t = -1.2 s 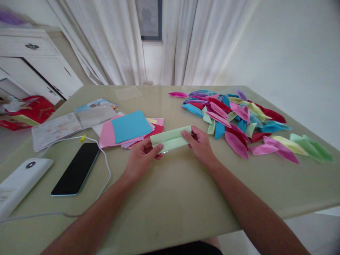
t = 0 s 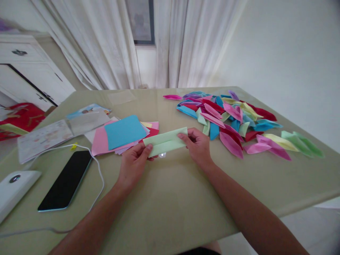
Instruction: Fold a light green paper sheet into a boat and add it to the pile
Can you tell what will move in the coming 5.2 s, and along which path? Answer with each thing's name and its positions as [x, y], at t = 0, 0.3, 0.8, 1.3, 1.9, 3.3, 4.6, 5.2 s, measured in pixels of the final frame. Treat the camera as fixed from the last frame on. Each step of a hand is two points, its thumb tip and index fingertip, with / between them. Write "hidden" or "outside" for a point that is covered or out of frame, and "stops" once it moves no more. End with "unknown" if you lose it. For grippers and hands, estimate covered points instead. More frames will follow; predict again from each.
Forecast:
light green paper sheet: [166, 142] [164, 141] [161, 141] [161, 141] [162, 142] [163, 161] [171, 176] [172, 183]
left hand: [155, 144]/[156, 149] [154, 144]/[153, 145] [150, 143]/[150, 146] [148, 141]/[148, 144] [154, 145]/[151, 144] [169, 162]/[174, 161] [172, 166]/[182, 172] [171, 166]/[179, 171]
right hand: [178, 134]/[180, 136] [178, 134]/[180, 138] [176, 136]/[176, 138] [177, 136]/[176, 136] [179, 135]/[179, 138] [176, 143]/[171, 144] [169, 159]/[168, 161] [168, 162]/[162, 163]

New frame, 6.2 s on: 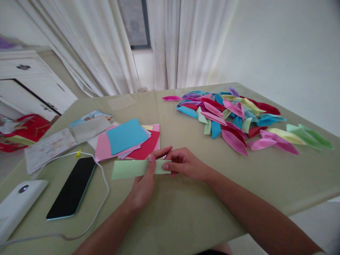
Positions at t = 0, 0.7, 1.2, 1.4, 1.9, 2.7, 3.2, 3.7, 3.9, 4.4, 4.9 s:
light green paper sheet: [141, 169] [152, 155] [157, 144] [157, 142] [161, 142] [167, 138] [167, 139] [167, 144] [166, 144] [160, 146] [158, 146]
left hand: [152, 151]/[165, 150] [145, 145]/[153, 144] [134, 141]/[139, 140] [135, 141]/[137, 140] [145, 149]/[138, 140] [151, 147]/[147, 147] [154, 151]/[152, 148] [162, 160]/[162, 156] [162, 161]/[164, 156] [166, 164]/[167, 162] [166, 163]/[166, 163]
right hand: [164, 167]/[167, 169] [168, 158]/[171, 161] [171, 147]/[171, 148] [172, 146]/[169, 143] [176, 140]/[176, 138] [183, 132]/[181, 130] [182, 132]/[182, 130] [184, 130]/[185, 136] [181, 132]/[183, 139] [177, 141]/[178, 134] [173, 157]/[169, 158]

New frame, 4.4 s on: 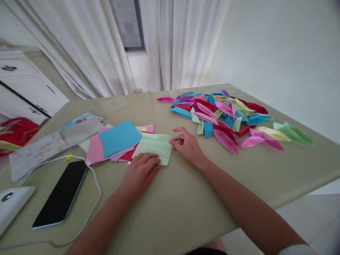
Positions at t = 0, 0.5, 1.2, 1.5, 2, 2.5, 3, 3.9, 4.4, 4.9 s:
left hand: [159, 165]/[160, 162] [159, 164]/[159, 163] [157, 160]/[154, 162] [157, 160]/[154, 162] [157, 160]/[155, 158] [157, 160]/[155, 155] [157, 160]/[157, 154] [156, 167]/[165, 162] [159, 167]/[164, 161] [156, 165]/[162, 160]
right hand: [170, 142]/[171, 134] [166, 157]/[163, 159] [163, 159]/[165, 159] [163, 160]/[165, 159] [162, 160]/[164, 159] [166, 158]/[166, 157] [166, 157]/[163, 159] [172, 148]/[166, 143] [172, 150]/[164, 146] [170, 161]/[167, 161]

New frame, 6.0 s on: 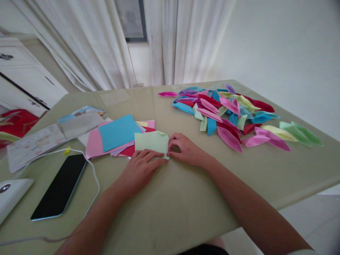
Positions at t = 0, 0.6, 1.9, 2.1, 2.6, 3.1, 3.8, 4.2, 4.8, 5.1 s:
light green paper sheet: [151, 145] [152, 144] [152, 144] [153, 144] [158, 146] [160, 142] stops
left hand: [156, 164]/[166, 162] [152, 164]/[168, 161] [153, 164]/[169, 159] [153, 164]/[169, 159] [160, 168]/[162, 153] [158, 163]/[162, 161] [158, 156]/[156, 158] [158, 156]/[157, 157] [158, 156]/[159, 156] [158, 156]/[160, 156]
right hand: [167, 154]/[170, 152] [167, 154]/[169, 152] [168, 153]/[169, 146] [172, 150]/[173, 144] [176, 144]/[170, 144] [166, 158]/[164, 157] [166, 159]/[166, 157] [169, 162]/[164, 163] [171, 160]/[168, 162] [170, 163]/[165, 165]

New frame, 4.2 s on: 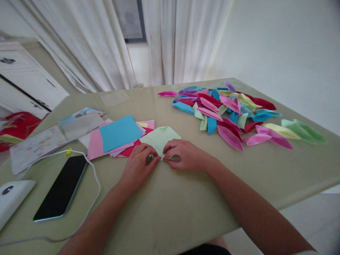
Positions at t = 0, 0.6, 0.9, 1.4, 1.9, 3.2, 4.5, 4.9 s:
light green paper sheet: [160, 142] [160, 142] [160, 142] [161, 141] [164, 139] [151, 147] stops
left hand: [158, 156]/[157, 157] [158, 156]/[159, 156] [158, 156]/[160, 156] [154, 156]/[161, 154] [154, 158]/[160, 152] [159, 163]/[161, 153] stops
right hand: [169, 162]/[165, 163] [172, 160]/[168, 162] [170, 162]/[165, 165] [172, 165]/[171, 168] [176, 148]/[178, 147] [163, 162]/[164, 160] [163, 157]/[165, 157] [163, 157]/[165, 157]

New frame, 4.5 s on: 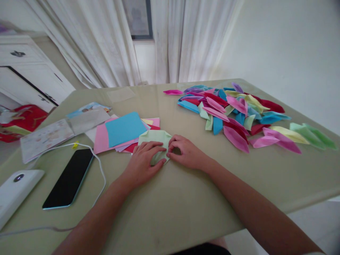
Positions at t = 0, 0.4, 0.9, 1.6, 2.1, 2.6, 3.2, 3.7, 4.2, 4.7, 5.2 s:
light green paper sheet: [155, 146] [155, 146] [156, 146] [161, 145] [163, 140] [165, 146] [165, 146] [165, 150] [165, 153] [165, 156] [169, 145]
left hand: [163, 159]/[166, 151] [164, 159]/[166, 151] [164, 159]/[167, 150] [162, 163]/[169, 158] [157, 149]/[158, 152] [157, 148]/[156, 148] [154, 147]/[155, 145] [155, 149]/[157, 145] [156, 148]/[154, 148] [161, 152]/[154, 154] [158, 145]/[151, 144]
right hand: [168, 155]/[170, 155] [168, 155]/[170, 155] [167, 156]/[170, 151] [181, 140]/[174, 136] [176, 138]/[177, 138] [174, 136]/[176, 138] [173, 137]/[177, 139] [172, 143]/[175, 141] [170, 146]/[174, 143] [170, 146]/[174, 143] [174, 136]/[179, 134]

